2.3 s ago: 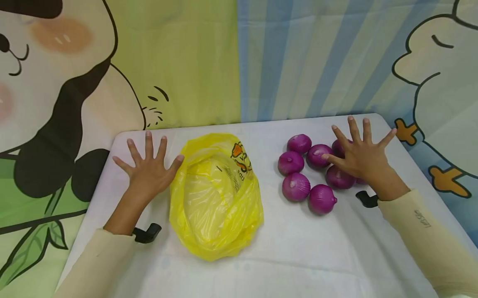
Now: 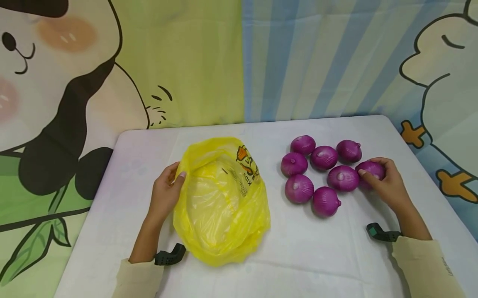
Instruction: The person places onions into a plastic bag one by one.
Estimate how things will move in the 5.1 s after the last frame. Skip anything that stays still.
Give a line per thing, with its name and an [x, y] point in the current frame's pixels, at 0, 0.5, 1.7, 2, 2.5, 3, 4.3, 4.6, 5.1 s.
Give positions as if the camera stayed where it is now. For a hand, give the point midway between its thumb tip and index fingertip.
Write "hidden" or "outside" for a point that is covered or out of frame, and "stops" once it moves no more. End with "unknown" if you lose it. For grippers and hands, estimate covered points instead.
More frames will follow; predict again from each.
purple onion: [370, 174] [369, 162] [320, 147] [303, 143] [275, 144] [247, 144] [216, 176] [215, 182] [214, 187]
yellow plastic bag: [222, 201] [221, 202] [223, 205] [223, 205] [224, 205] [227, 206] [228, 209] stops
right hand: [366, 165] [365, 154] [315, 137] [298, 135] [270, 135] [240, 137] [205, 172] [205, 180] [203, 185]

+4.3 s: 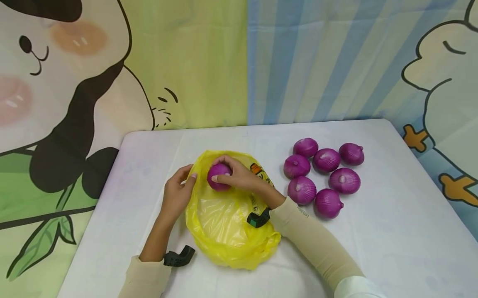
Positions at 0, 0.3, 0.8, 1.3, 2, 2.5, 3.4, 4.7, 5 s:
purple onion: [220, 176] [219, 183] [218, 187] stops
right hand: [210, 172] [209, 180] [207, 185] [213, 179] [246, 170] [280, 162] [343, 155] [372, 149] [367, 145]

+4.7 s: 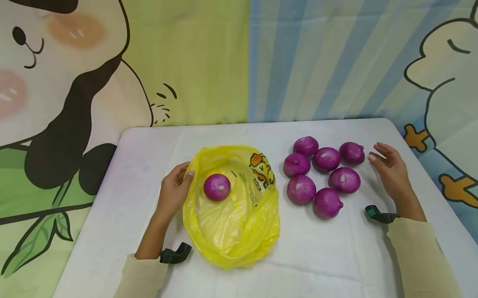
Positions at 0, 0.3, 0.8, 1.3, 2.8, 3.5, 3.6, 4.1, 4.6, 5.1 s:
purple onion: [352, 153] [352, 153] [352, 153] [352, 152] [345, 135] [318, 134] [317, 133] [298, 129] [273, 133] [244, 143]
right hand: [373, 149] [368, 145] [357, 142] [350, 144] [344, 129] [318, 127] [316, 126] [298, 122] [273, 127] [241, 136]

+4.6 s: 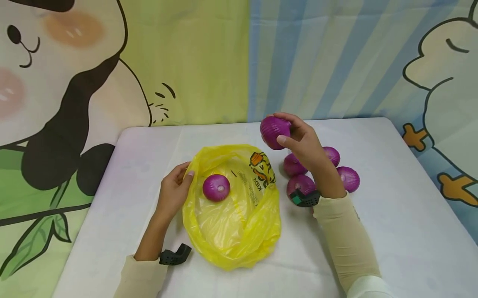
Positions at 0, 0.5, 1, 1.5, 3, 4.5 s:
purple onion: [275, 132] [246, 142] [229, 158] [232, 169] [237, 189] [237, 189]
right hand: [274, 126] [242, 136] [224, 152] [227, 166] [234, 173] [293, 177]

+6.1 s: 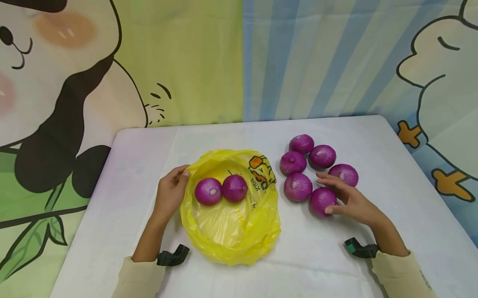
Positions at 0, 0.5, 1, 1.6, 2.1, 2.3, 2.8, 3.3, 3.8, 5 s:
purple onion: [323, 202] [324, 203] [326, 193] [314, 186] [299, 182] [292, 179] [270, 170] [259, 170] [247, 169] [217, 179]
right hand: [321, 196] [319, 200] [321, 190] [309, 181] [294, 177] [286, 173] [265, 165] [254, 164] [240, 164] [216, 171]

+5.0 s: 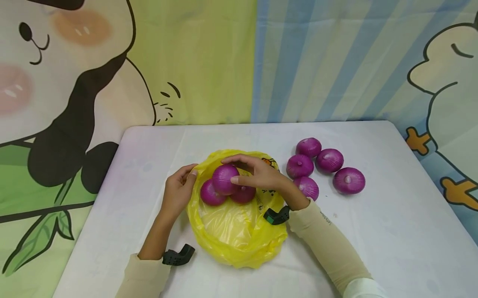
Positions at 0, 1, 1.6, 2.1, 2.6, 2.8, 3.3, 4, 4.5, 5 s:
purple onion: [226, 180] [235, 168] stops
purple onion: [308, 188] [308, 188] [308, 188] [308, 188] [308, 188] [308, 188] [308, 188] [308, 188] [310, 197] [314, 196]
right hand: [225, 171] [238, 171] [248, 170] [262, 174] [286, 179] [291, 181] [304, 185] [309, 186] [297, 196] [299, 193]

